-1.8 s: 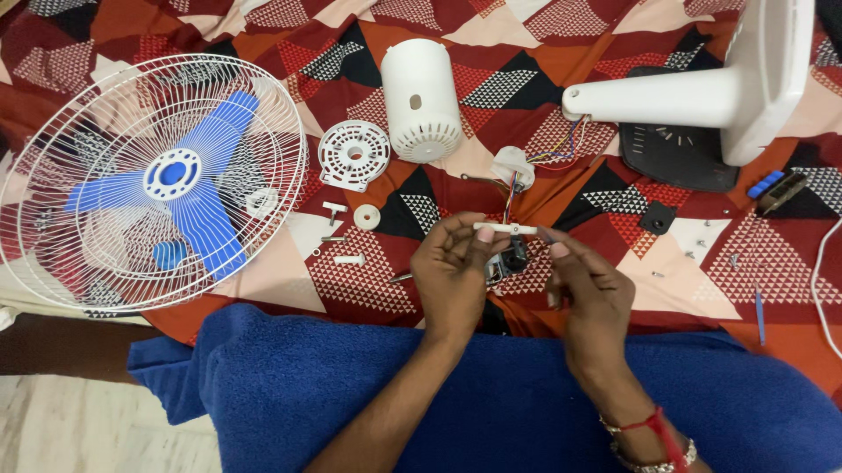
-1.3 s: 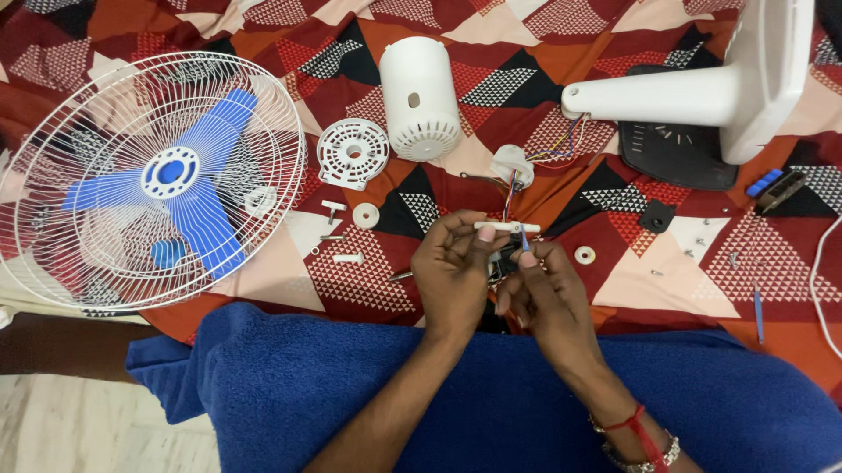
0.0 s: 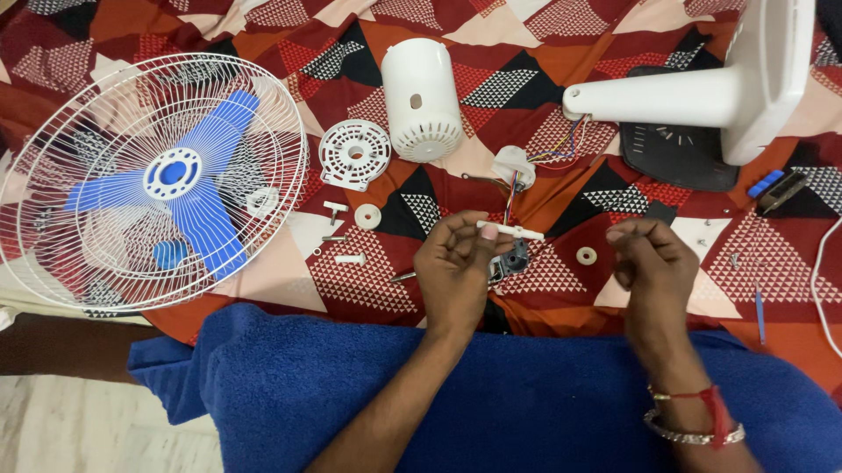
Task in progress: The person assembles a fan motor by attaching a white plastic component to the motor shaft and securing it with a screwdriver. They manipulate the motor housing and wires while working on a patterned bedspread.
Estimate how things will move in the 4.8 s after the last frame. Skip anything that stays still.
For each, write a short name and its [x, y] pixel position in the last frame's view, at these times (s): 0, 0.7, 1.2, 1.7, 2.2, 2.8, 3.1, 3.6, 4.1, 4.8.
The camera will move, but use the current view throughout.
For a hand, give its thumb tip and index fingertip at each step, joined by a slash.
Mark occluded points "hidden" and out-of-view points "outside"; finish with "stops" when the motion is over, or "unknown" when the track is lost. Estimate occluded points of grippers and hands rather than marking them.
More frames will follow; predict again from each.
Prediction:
white plastic shaft: [510, 231] [507, 235] [508, 236] [508, 249] [508, 250] [511, 251] [513, 251] [528, 265] [543, 257] [541, 252]
small cream plastic gear: [587, 256] [587, 256] [589, 257] [588, 242] [582, 251] [582, 251] [582, 251] [567, 242] [561, 247] [552, 246]
left hand: [492, 227]/[489, 216] [490, 231]/[488, 219] [492, 232]/[488, 218] [496, 236]/[497, 217] [497, 234]/[499, 217] [502, 235]/[505, 217] [505, 236]/[508, 218] [529, 257]/[514, 219] [536, 259]/[520, 224] [535, 253]/[512, 221]
right hand: [625, 234]/[617, 232] [586, 274]/[602, 244] [584, 265]/[597, 251] [588, 251]/[598, 236] [607, 241]/[610, 230] [574, 270]/[591, 213] [575, 265]/[599, 196] [565, 257]/[618, 170] [564, 263]/[615, 173] [613, 224]/[654, 164]

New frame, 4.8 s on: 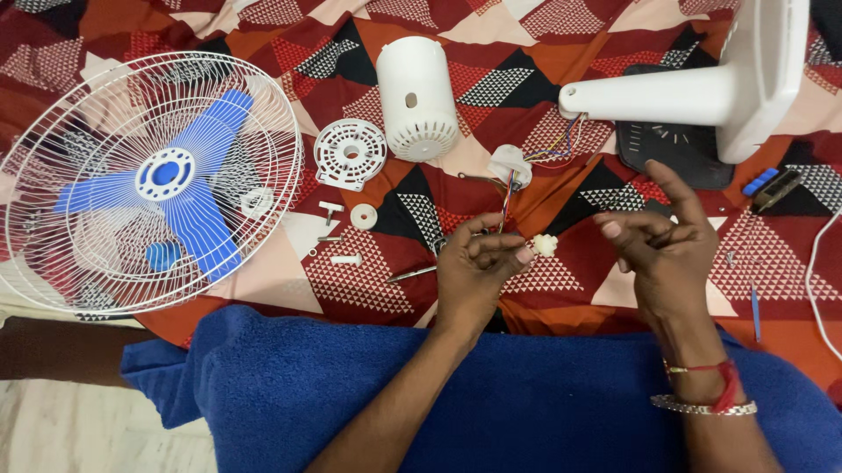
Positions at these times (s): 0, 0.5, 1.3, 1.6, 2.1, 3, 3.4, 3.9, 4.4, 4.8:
white plastic shaft: [534, 250] [538, 254] [538, 251] [542, 245] [537, 245] [547, 251] [551, 248] [508, 213] stops
small cream plastic gear: [545, 244] [551, 250] [556, 247] [564, 241] [561, 244] [549, 251] [549, 250] [507, 217] stops
thin blue tool: hidden hidden hidden hidden hidden hidden hidden hidden [710, 237] [623, 257]
left hand: [528, 251]/[505, 219] [528, 256]/[503, 220] [522, 252]/[499, 215] [522, 251]/[502, 220] [512, 244]/[505, 231] [515, 248]/[504, 237] [533, 264]/[511, 237] [504, 242]/[483, 222] stops
right hand: [605, 222]/[645, 162] [572, 248]/[583, 199] [572, 249]/[587, 195] [581, 240]/[606, 182] [580, 245]/[604, 187] [561, 258]/[584, 192] [565, 254]/[591, 186] [618, 219]/[649, 184] [699, 246]/[710, 227] [639, 269]/[646, 264]

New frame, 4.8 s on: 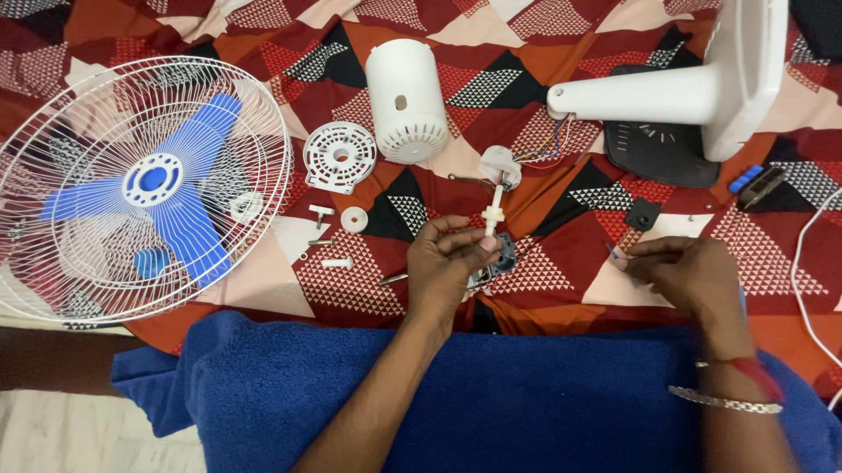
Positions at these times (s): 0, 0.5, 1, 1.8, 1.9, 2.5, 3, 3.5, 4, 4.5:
white plastic shaft: [493, 212] [494, 213] [493, 215] [503, 224] [506, 227] [534, 253] [537, 259] [544, 250] [570, 239] [536, 249]
small cream plastic gear: [493, 214] [493, 215] [492, 218] [501, 227] [505, 229] [531, 258] [536, 261] [547, 249] [570, 238] [536, 249]
thin blue tool: [614, 255] [612, 276] [612, 276] [612, 276] [612, 276] [612, 276] [612, 276] [612, 276] [612, 276] hidden
left hand: [491, 240]/[469, 220] [491, 241]/[469, 221] [489, 244]/[470, 224] [496, 251]/[477, 230] [500, 254]/[481, 230] [523, 280]/[507, 246] [524, 286]/[508, 248] [505, 268]/[491, 229] [483, 310]/[476, 220] [476, 292]/[466, 221]
right hand: [629, 267]/[636, 262] [704, 254]/[716, 253] [657, 280]/[659, 270] [556, 247]/[556, 232] [547, 248]/[545, 234] [568, 227]/[554, 223] [559, 239]/[551, 237] [573, 236]/[570, 226] [594, 231]/[596, 222] [561, 244]/[561, 236]

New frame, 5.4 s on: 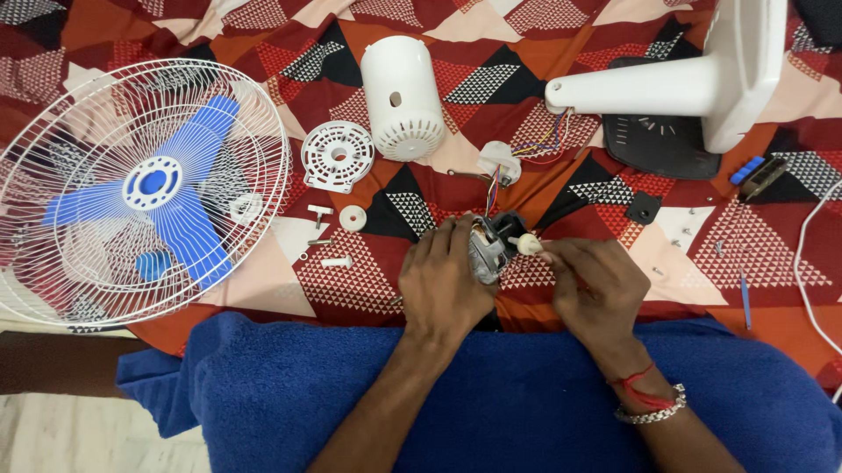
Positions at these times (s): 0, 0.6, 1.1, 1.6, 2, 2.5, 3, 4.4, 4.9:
left hand: [484, 273]/[466, 213] [472, 267]/[470, 214] [483, 264]/[477, 212] [482, 266]/[478, 216] [486, 262]/[479, 217] [483, 263]/[484, 216] [487, 258]/[490, 221] [484, 256]/[485, 219] [490, 251]/[488, 220]
right hand: [551, 251]/[549, 242] [550, 244]/[551, 239] [542, 252]/[541, 241] [540, 248]/[548, 242] [564, 255]/[541, 239] [542, 251]/[550, 243] [537, 252]/[561, 267] [535, 259]/[557, 249] [550, 252]/[555, 246]

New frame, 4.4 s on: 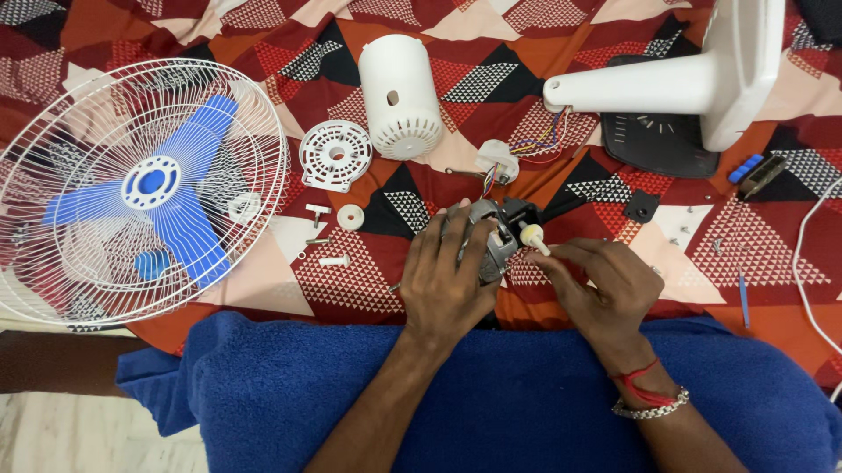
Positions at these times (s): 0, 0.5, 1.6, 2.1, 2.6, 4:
white plastic shaft: [535, 239] [537, 239] [538, 240] [541, 240] [545, 234] [504, 248]
fan motor with black gearbox: [495, 239] [496, 239] [496, 237] [494, 239] [479, 255] [479, 255]
left hand: [484, 256]/[485, 219] [490, 251]/[488, 220] [484, 254]/[489, 218] [484, 266]/[483, 220] [481, 280]/[470, 230] [507, 244]/[505, 220]
right hand: [535, 259]/[557, 249] [550, 252]/[555, 246] [542, 252]/[559, 257] [551, 252]/[568, 258] [580, 227]/[565, 237] [513, 257]/[530, 213]

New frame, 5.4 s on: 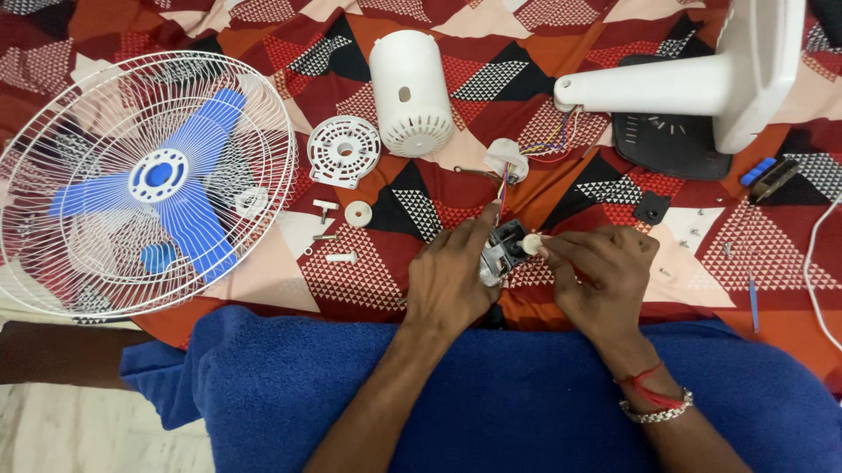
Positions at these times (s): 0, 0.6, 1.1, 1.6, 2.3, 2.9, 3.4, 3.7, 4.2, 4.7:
left hand: [493, 285]/[493, 200] [497, 283]/[455, 194] [494, 275]/[483, 196] [505, 273]/[488, 199] [504, 277]/[487, 204] [510, 273]/[483, 200] [509, 278]/[485, 200] [512, 279]/[487, 199] [511, 276]/[497, 204] [512, 275]/[499, 203]
right hand: [545, 252]/[545, 240] [544, 246]/[546, 239] [555, 242]/[556, 235] [540, 242]/[535, 232] [550, 229]/[557, 221] [554, 233]/[558, 230] [546, 236]/[546, 229] [553, 249]/[534, 242] [547, 241]/[540, 231] [536, 247]/[542, 226]

